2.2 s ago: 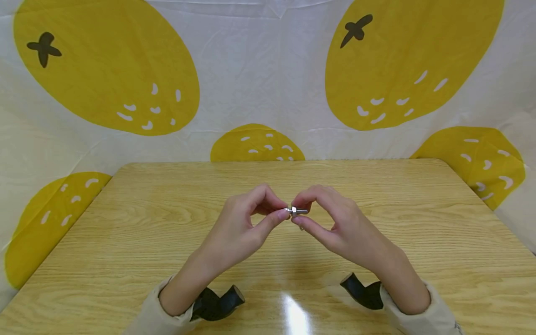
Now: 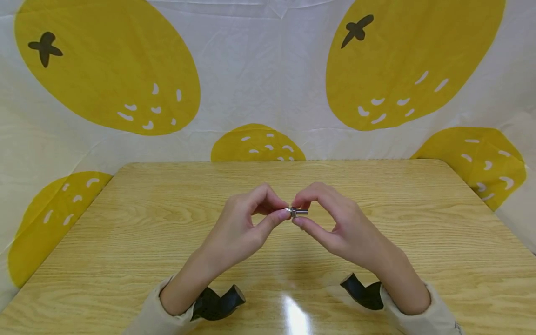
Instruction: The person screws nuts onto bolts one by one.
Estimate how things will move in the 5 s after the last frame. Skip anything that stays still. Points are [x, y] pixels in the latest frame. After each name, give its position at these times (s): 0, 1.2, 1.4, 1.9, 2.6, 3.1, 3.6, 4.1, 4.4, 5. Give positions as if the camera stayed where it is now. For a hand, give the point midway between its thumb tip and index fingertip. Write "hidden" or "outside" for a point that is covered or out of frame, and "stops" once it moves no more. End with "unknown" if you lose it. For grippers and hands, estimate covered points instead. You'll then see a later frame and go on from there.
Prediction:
silver socket-head bolt: [297, 212] [298, 212] [298, 210] [298, 210] [289, 210] [298, 211] [297, 210] [298, 210] [298, 210] [284, 200]
silver hex nut: [293, 212] [293, 211] [293, 209] [292, 210] [292, 210] [293, 211] [292, 209] [292, 210] [291, 210] [278, 200]
left hand: [288, 216] [288, 215] [288, 215] [288, 215] [289, 216] [288, 215] [289, 216] [288, 214] [288, 215] [274, 206]

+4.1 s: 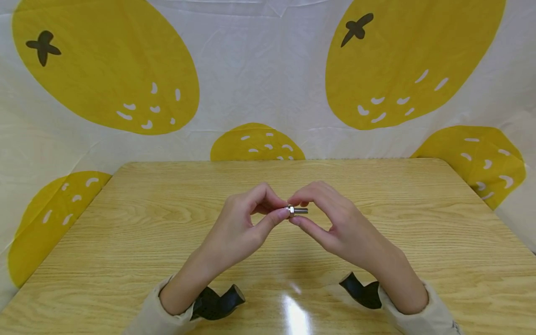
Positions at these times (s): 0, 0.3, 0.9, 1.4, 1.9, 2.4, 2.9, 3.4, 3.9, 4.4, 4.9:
silver socket-head bolt: [297, 210] [297, 211] [283, 201] [248, 208] [247, 218] [243, 220] [243, 220] [243, 220] [243, 220] [243, 220] hidden
silver hex nut: [291, 210] [291, 210] [277, 200] [246, 207] [245, 219] [243, 221] hidden hidden hidden hidden hidden
silver socket-head bolt: [300, 224] [300, 224] [300, 224] [300, 224] [300, 224] [300, 224] [300, 224] [300, 224] [300, 220] [301, 219] [281, 200]
left hand: [287, 214] [288, 215] [273, 205] [243, 208] [239, 220] [243, 214] [281, 208] [291, 212] [298, 220] [298, 219] [277, 202]
right hand: [288, 217] [290, 217] [293, 211] [293, 213] [295, 219] [296, 217] [297, 218] [298, 218] [297, 218] [301, 217] [302, 204]

